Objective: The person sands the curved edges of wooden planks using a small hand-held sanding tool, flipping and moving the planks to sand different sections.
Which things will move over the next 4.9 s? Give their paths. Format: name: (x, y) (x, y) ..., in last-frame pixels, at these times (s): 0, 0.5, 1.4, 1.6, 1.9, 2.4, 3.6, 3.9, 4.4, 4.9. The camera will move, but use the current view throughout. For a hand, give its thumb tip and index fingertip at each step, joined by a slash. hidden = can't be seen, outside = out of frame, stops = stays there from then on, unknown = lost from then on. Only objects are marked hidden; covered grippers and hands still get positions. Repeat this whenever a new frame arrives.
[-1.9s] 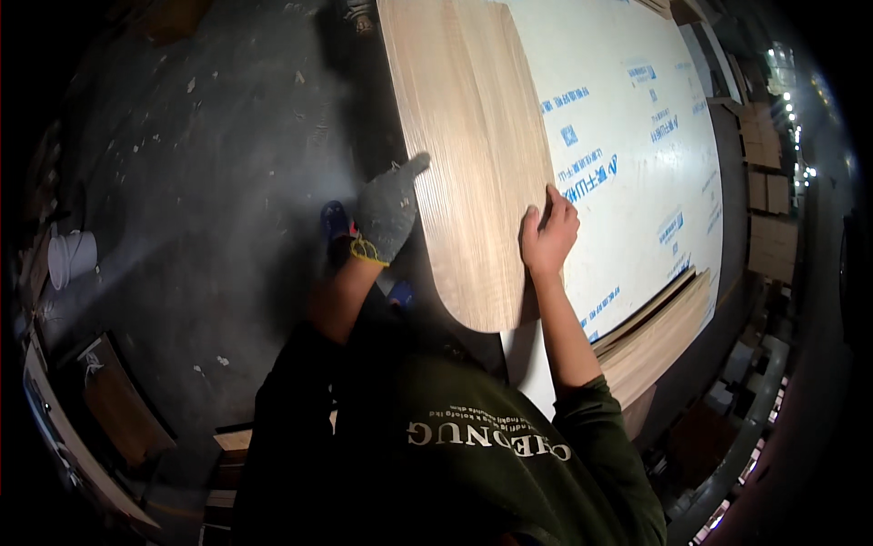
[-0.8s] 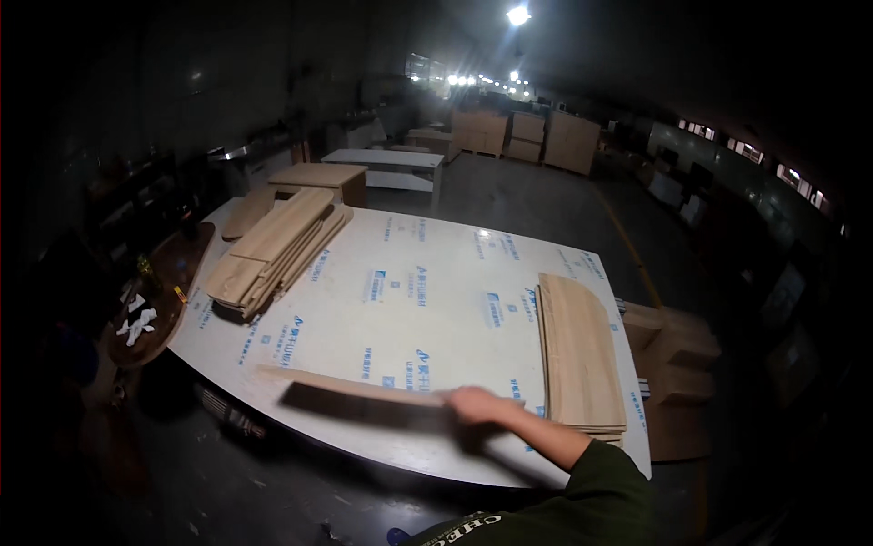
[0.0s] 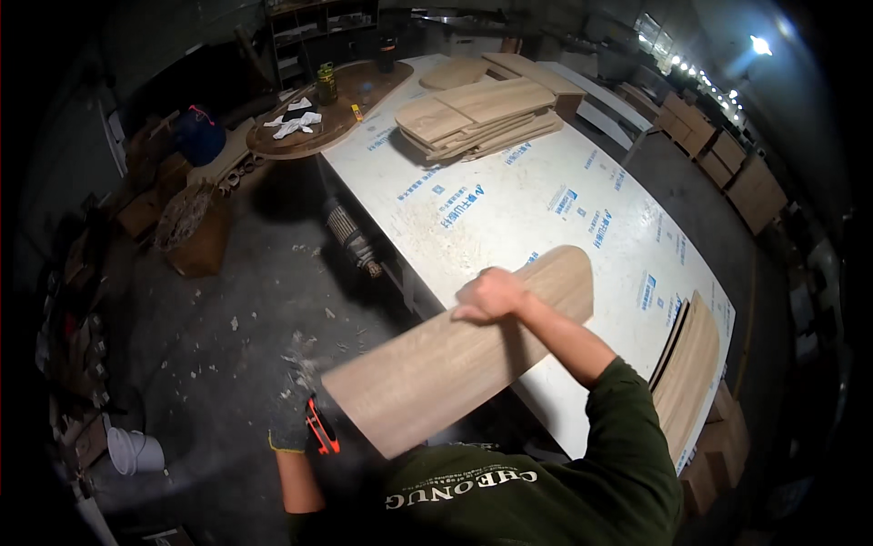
wooden plank with rounded corner: (464, 355) (438, 345) (440, 321) (456, 294) (489, 302) (490, 307) (490, 316) stops
orange and black utility knife: (318, 420) (299, 477) (331, 429) (378, 419) (425, 450) (430, 478) (459, 434) (457, 432) (450, 405) (443, 371)
left hand: (320, 378)/(321, 372) (339, 419)/(326, 404) (337, 382)/(335, 390) (387, 380)/(389, 389) (442, 430)/(445, 425) (443, 482)/(443, 480) (460, 438)/(448, 420) (457, 436)/(446, 418) (450, 411)/(442, 395) (445, 373)/(436, 359)
right hand: (455, 316)/(475, 304) (400, 331)/(418, 310) (488, 408)/(488, 404) (482, 434)/(478, 442) (481, 416)/(468, 415) (459, 393)/(453, 402) (481, 384)/(457, 390) (479, 385)/(456, 392) (478, 387)/(455, 394) (480, 393)/(458, 396)

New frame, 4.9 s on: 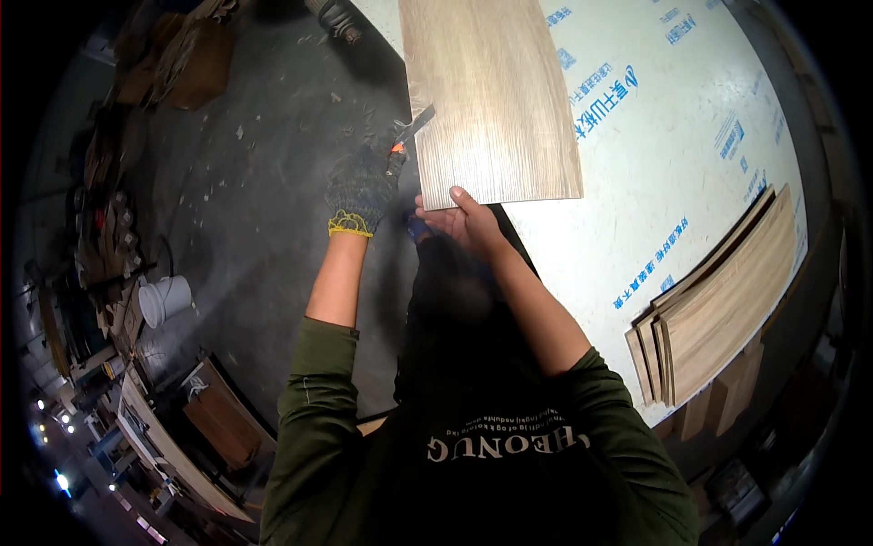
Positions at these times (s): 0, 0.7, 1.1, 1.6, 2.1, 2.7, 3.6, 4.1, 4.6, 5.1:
wooden plank with rounded corner: (484, 82) (484, 78) (514, 130) (498, 149) (495, 149) (503, 146) (526, 159) stops
orange and black utility knife: (397, 149) (382, 73) (430, 184) (417, 208) (412, 203) (378, 221) (386, 286) (403, 308) (367, 328) (400, 272)
left hand: (398, 152)/(390, 133) (386, 70)/(379, 58) (416, 194)/(409, 175) (420, 215)/(405, 193) (415, 207)/(398, 188) (385, 226)/(376, 198) (390, 296)/(381, 282) (421, 321)/(407, 288) (383, 339)/(377, 322) (406, 277)/(396, 257)
right hand: (452, 186)/(426, 187) (457, 194)/(430, 197) (551, 337)/(532, 349) (531, 136)/(580, 120) (531, 135)/(576, 122) (539, 137)/(581, 124) (475, 222)/(449, 178) (427, 297)/(432, 239) (458, 295)/(442, 262) (472, 225)/(447, 173)

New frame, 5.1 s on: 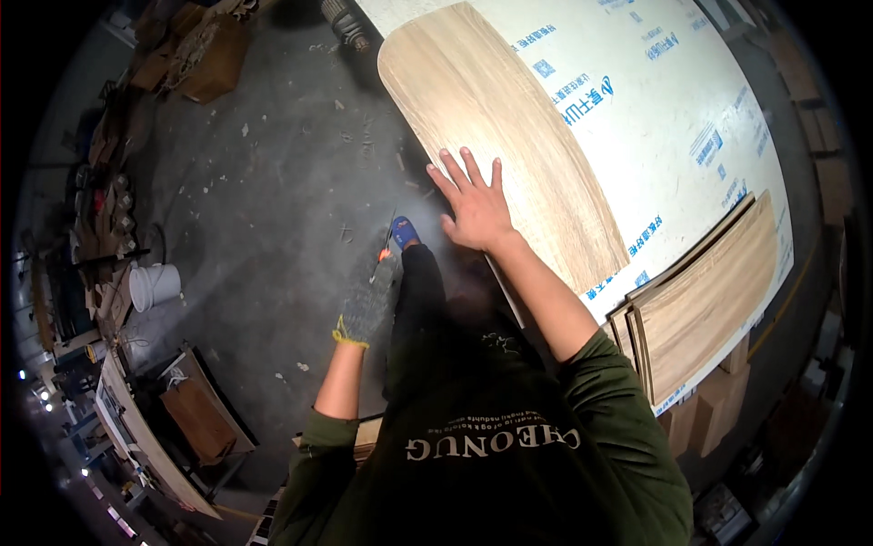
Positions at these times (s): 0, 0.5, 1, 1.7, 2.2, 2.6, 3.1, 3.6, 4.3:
orange and black utility knife: (383, 255) (385, 223) (416, 197) (418, 191) (420, 186) (421, 185) (419, 180) (417, 176) (410, 167)
left hand: (388, 259)/(381, 241) (395, 222)/(380, 195) (421, 200)/(412, 176) (423, 196)/(414, 172) (424, 189)/(414, 167) (427, 190)/(414, 171) (425, 182)/(411, 163) (422, 179)/(407, 163) (413, 169)/(402, 151)
right hand: (454, 216)/(434, 166) (439, 179)/(438, 132) (514, 137)/(542, 108) (515, 138)/(543, 109) unknown

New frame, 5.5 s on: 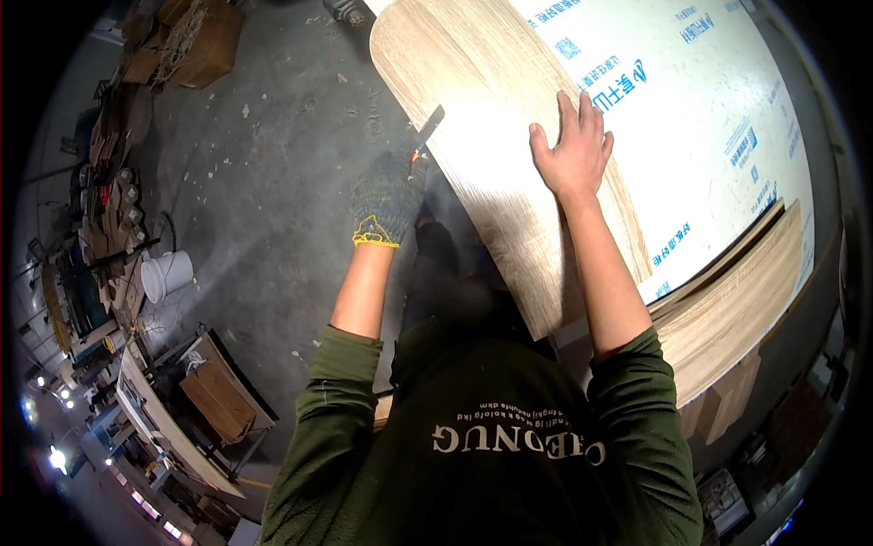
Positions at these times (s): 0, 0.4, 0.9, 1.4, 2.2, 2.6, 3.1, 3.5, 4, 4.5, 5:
wooden plank with rounded corner: (513, 147) (513, 147) (513, 147) (513, 147) (513, 147) (513, 132) (469, 107) (463, 112) (465, 110) (464, 109) (464, 103)
orange and black utility knife: (415, 157) (406, 147) (393, 131) (379, 112) (357, 74) (358, 93) (307, 106) (307, 101) (313, 90) (309, 65) (331, 37)
left hand: (421, 162)/(407, 142) (414, 152)/(399, 126) (403, 134)/(390, 111) (387, 116)/(376, 97) (367, 74)/(360, 64) (355, 100)/(355, 77) (308, 110)/(309, 89) (309, 105)/(305, 83) (310, 93)/(302, 87) (310, 65)/(313, 57) (328, 38)/(328, 33)

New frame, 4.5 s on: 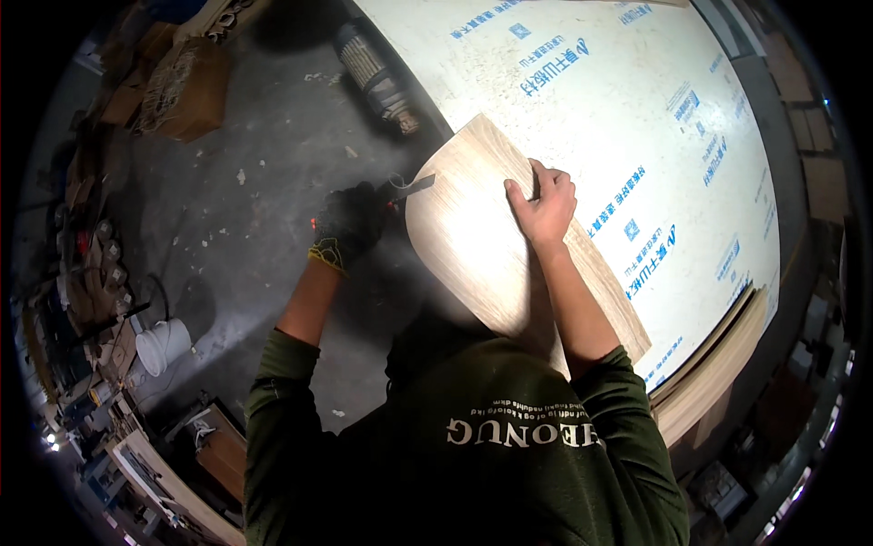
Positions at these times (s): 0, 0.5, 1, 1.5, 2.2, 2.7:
wooden plank with rounded corner: (529, 257) (534, 257) (534, 257) (531, 256) (536, 254) (569, 274)
orange and black utility knife: (386, 205) (405, 168) (429, 135) (433, 107) (398, 233) (430, 253)
left hand: (389, 206)/(387, 193) (402, 169)/(398, 158) (437, 140)/(443, 123) (438, 112)/(445, 89) (410, 228)/(410, 230) (453, 254)/(449, 252)
right hand: (508, 187)/(533, 165) (510, 188)/(532, 164) (510, 191)/(530, 165) (506, 190)/(526, 164) (443, 294)/(433, 241) (497, 334)/(486, 302)

